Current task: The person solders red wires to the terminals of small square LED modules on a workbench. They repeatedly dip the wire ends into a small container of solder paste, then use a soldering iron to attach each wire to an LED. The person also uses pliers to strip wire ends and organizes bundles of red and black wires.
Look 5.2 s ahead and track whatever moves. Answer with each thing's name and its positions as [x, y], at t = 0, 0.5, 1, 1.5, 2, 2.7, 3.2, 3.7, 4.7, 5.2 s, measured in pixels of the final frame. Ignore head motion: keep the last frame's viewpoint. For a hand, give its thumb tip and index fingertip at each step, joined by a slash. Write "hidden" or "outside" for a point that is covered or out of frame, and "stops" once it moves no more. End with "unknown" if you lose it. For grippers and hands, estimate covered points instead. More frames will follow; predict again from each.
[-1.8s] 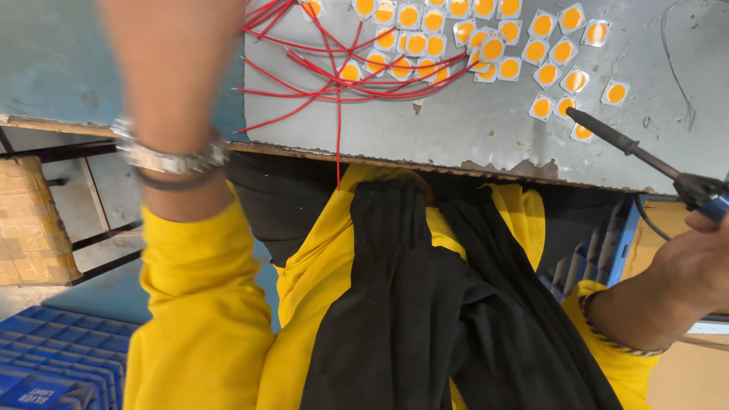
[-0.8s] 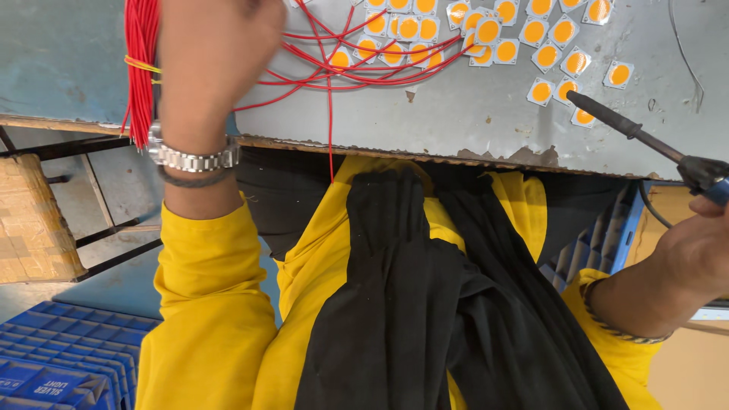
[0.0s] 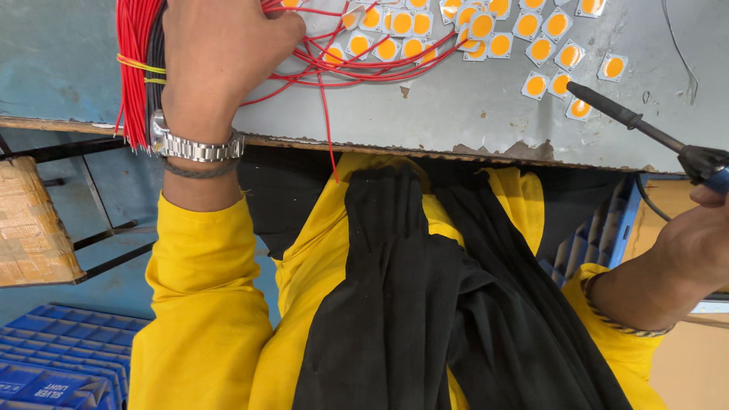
blue-handled soldering iron: [679, 148] [679, 150] [678, 148] [681, 152] [679, 148] [678, 142] [681, 142] [673, 149] outside [713, 154]
bunch of red wires with LEDs attached: [336, 63] [319, 73] [317, 73] [330, 72] [337, 76] [336, 81] [347, 78] [347, 53] hidden hidden
small bunch of loose red wires: hidden hidden hidden hidden hidden hidden [209, 9] [209, 9] [209, 9] outside
left hand: [281, 21]/[265, 5] [272, 10]/[261, 0] [272, 12]/[261, 7] [294, 28]/[287, 20] [322, 56]/[304, 43] [338, 104]/[304, 28] [294, 96]/[288, 101] [298, 68]/[295, 54] unknown
right hand: outside/[708, 186] outside/[709, 186] outside/[707, 184] outside/[706, 188] outside/[704, 196] outside/[704, 185] outside/[708, 181] outside/[722, 169] outside outside

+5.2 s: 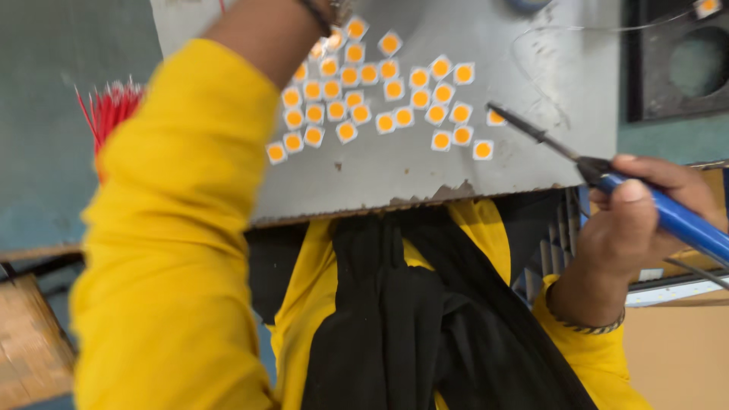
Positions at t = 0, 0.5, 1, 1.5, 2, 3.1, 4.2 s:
blue-handled soldering iron: [601, 173] [620, 108] outside hidden hidden hidden hidden
small bunch of loose red wires: [188, 111] [202, 71] [203, 45] [143, 36] [327, 157] [412, 229] [415, 226]
right hand: [640, 191]/[644, 172] [689, 172]/[636, 163] outside unknown

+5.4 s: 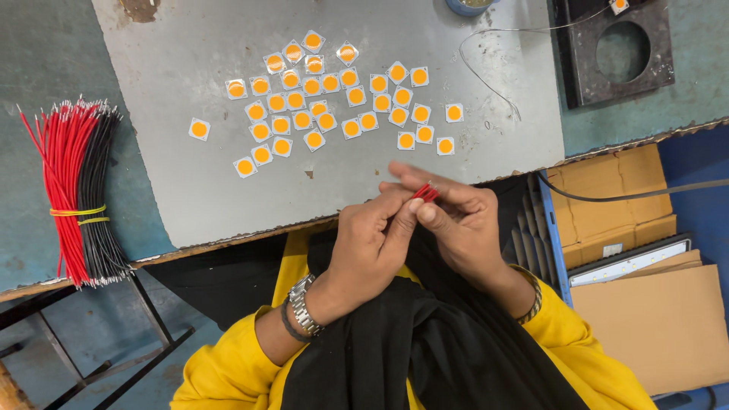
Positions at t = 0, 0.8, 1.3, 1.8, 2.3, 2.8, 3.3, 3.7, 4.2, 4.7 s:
small bunch of loose red wires: [412, 203] [381, 196] [314, 224] [291, 230] [352, 238] [357, 243] [361, 245] [361, 243] [354, 238] [349, 233]
small blue solder paste container: [468, 5] [468, 5] [456, 14] [445, 23] [414, 205] [412, 211] [408, 217] [418, 201] stops
left hand: [417, 204]/[422, 200] [383, 210]/[393, 200] [320, 225]/[329, 220] [300, 232]/[305, 229] [367, 233]/[360, 243] [371, 239]/[364, 252] [377, 238]/[368, 255] [375, 239]/[367, 253] [363, 231]/[366, 255] [359, 226]/[362, 248]
right hand: [424, 205]/[412, 176] [388, 192]/[387, 166] unknown

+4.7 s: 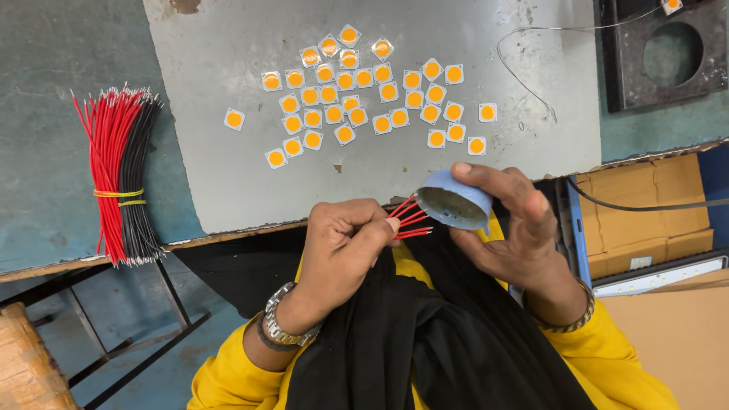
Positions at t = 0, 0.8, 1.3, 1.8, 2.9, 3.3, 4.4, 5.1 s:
small bunch of loose red wires: [379, 229] [372, 233] [381, 236] [381, 237] [395, 236] [394, 235] [378, 220] [373, 220]
small blue solder paste container: [454, 200] [468, 192] [482, 183] [473, 195] [457, 203] [454, 205] [465, 204] [476, 200]
left hand: [390, 223]/[392, 245] [411, 234]/[408, 223] [402, 228]/[403, 227] [402, 227]/[390, 237] [420, 229]/[405, 232] [418, 226]/[404, 228] [399, 215]/[386, 228] [400, 209]/[392, 218]
right hand: [451, 214]/[539, 195] [457, 218]/[582, 167] [466, 210]/[602, 156] [460, 220]/[584, 171] [442, 231]/[558, 182] [442, 232]/[551, 185] [454, 219]/[570, 187] [465, 219]/[582, 183]

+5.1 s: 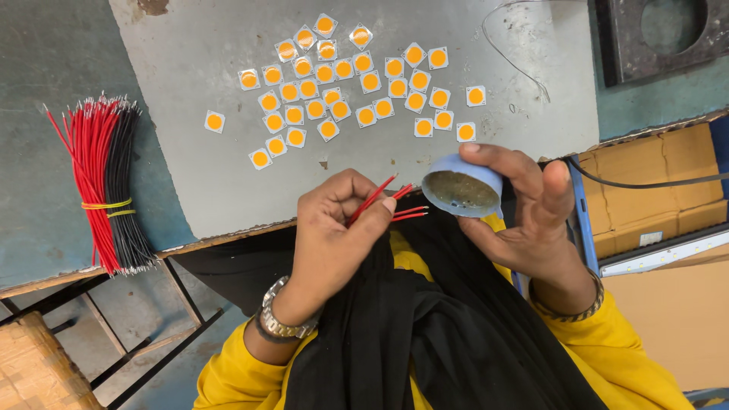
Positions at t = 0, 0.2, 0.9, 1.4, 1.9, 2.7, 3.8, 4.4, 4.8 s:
small bunch of loose red wires: [362, 213] [366, 219] [360, 210] [351, 230] [373, 232] [371, 227] [355, 225] [356, 218] [357, 210]
small blue solder paste container: [462, 188] [457, 186] [461, 179] [453, 195] [442, 206] [440, 197] [442, 193] [439, 202] [441, 204]
left hand: [389, 201]/[382, 210] [395, 207]/[389, 205] [392, 197]/[382, 194] [379, 223]/[372, 226] [405, 230]/[391, 232] [401, 222]/[383, 226] [380, 218]/[366, 225] [381, 212]/[375, 225] [378, 209]/[372, 222]
right hand: [457, 206]/[565, 166] [452, 209]/[560, 164] [455, 204]/[571, 152] [448, 215]/[566, 171] [440, 223]/[544, 189] [434, 214]/[529, 187] [437, 210]/[536, 178] [436, 215]/[532, 187] [439, 216]/[533, 195]

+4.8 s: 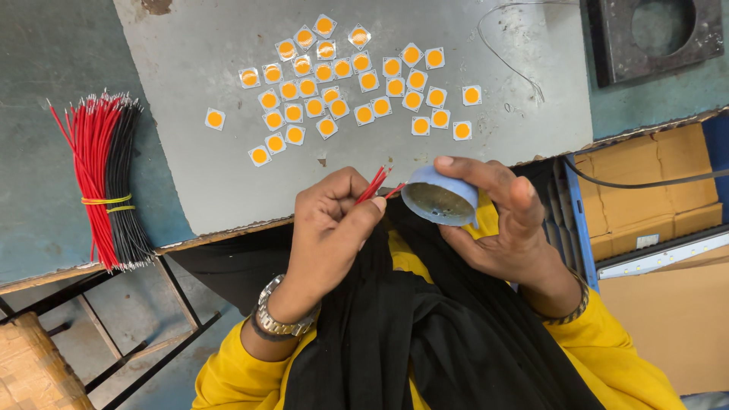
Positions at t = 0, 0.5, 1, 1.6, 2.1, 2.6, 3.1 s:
small bunch of loose red wires: [357, 204] [333, 218] [190, 199] [250, 194] [261, 185] [275, 187] [283, 181]
small blue solder paste container: [440, 196] [498, 122] outside outside outside outside hidden
square LED module with yellow center: [327, 128] [327, 128] [327, 128] [333, 120] [368, 143] [360, 152] [357, 154]
left hand: [378, 203]/[372, 216] [362, 209]/[361, 205] [201, 181]/[197, 177] [303, 189]/[298, 177] [321, 178]/[312, 170] [332, 182]/[324, 177] [342, 187]/[332, 178]
right hand: [438, 211]/[530, 182] [476, 169]/[610, 79] [498, 10]/outside [362, 141]/[332, 121] [366, 152]/[379, 131] [367, 163]/[366, 145] [389, 159]/[383, 137]

